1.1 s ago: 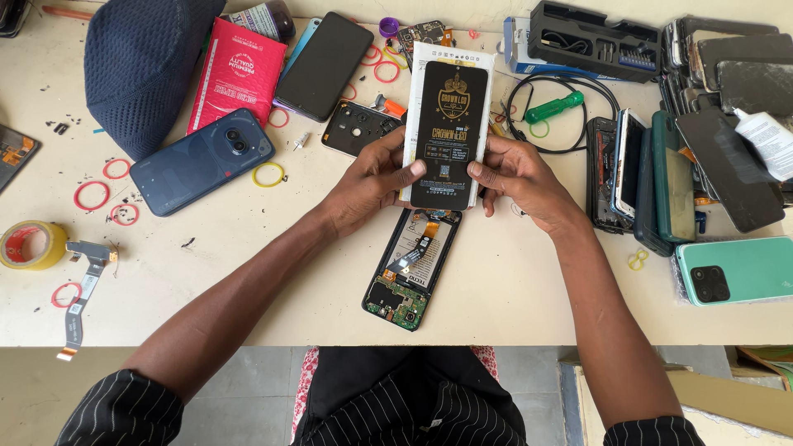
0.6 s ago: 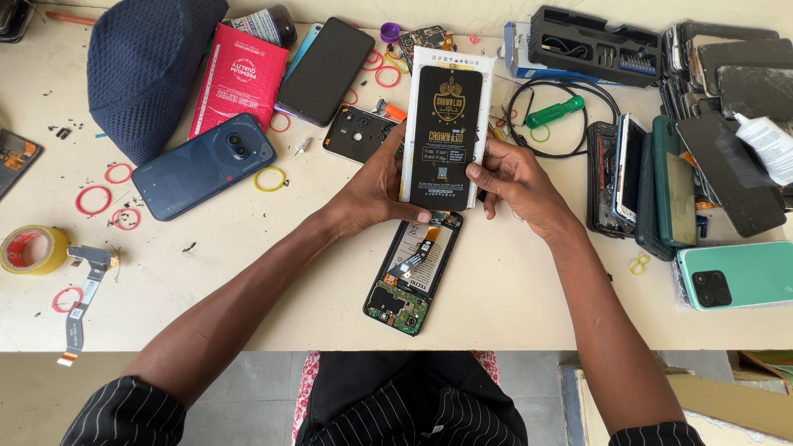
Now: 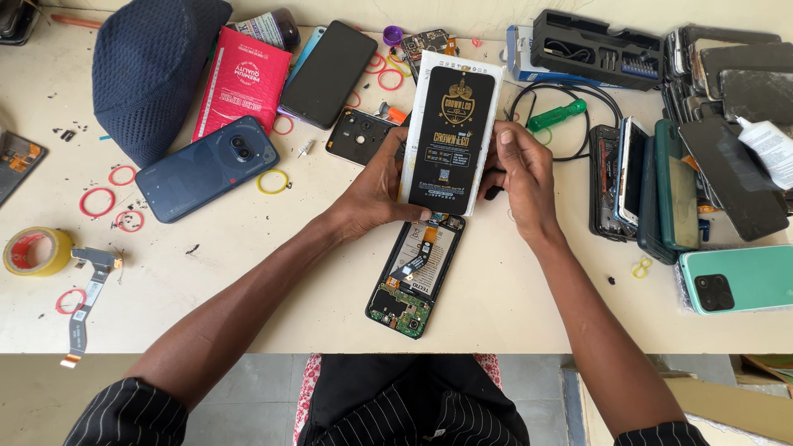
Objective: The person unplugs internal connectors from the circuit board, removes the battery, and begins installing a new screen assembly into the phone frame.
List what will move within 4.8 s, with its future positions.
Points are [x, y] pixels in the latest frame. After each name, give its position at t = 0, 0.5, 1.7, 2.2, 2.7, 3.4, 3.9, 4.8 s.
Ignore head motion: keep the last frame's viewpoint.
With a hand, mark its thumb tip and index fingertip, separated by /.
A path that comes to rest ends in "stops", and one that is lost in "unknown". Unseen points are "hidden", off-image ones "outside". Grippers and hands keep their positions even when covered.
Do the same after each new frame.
new black screen assembly with white backing: [450, 134] [452, 135] [459, 145] [456, 145] [460, 141] [451, 153] stops
bunch of blue and silver repair tools: hidden hidden hidden hidden hidden [667, 268] [667, 268] [587, 260]
left hand: [429, 220]/[427, 141] [429, 219]/[428, 144] [428, 227]/[420, 110] [431, 227]/[428, 118] [435, 217]/[416, 116] [419, 207]/[420, 125] [500, 252]/[523, 237] [541, 246]/[576, 237]
right hand: [506, 132]/[478, 137] [497, 135]/[475, 155] [503, 137]/[526, 96] [493, 140]/[506, 100] [497, 139]/[513, 102] [486, 136]/[476, 129] [589, 106]/[583, 89] [554, 149]/[534, 137]

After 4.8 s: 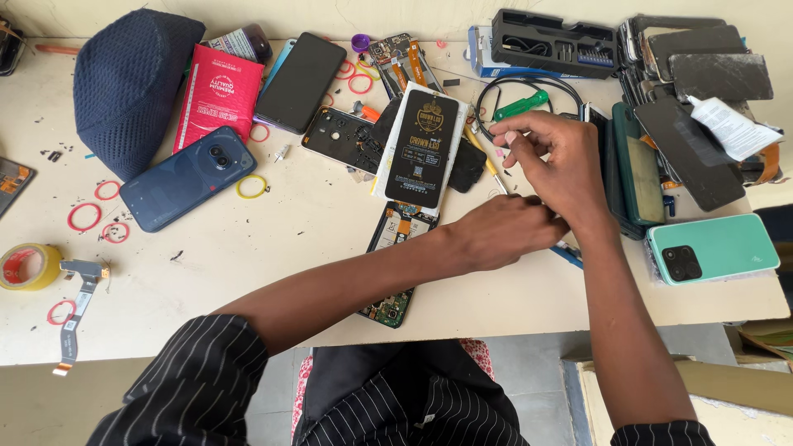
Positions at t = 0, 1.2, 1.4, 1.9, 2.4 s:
bunch of blue and silver repair tools: [556, 243] [234, 115] [234, 107] [252, 145] [252, 145]
left hand: [517, 235]/[549, 223] [241, 145]/[206, 100] [253, 132]/[208, 95] [373, 140]/[359, 139] [433, 189]/[416, 188]
right hand: [517, 140]/[497, 130] [444, 137]/[433, 130] [444, 138]/[434, 130] [444, 136]/[435, 128] [475, 124]/[467, 114]

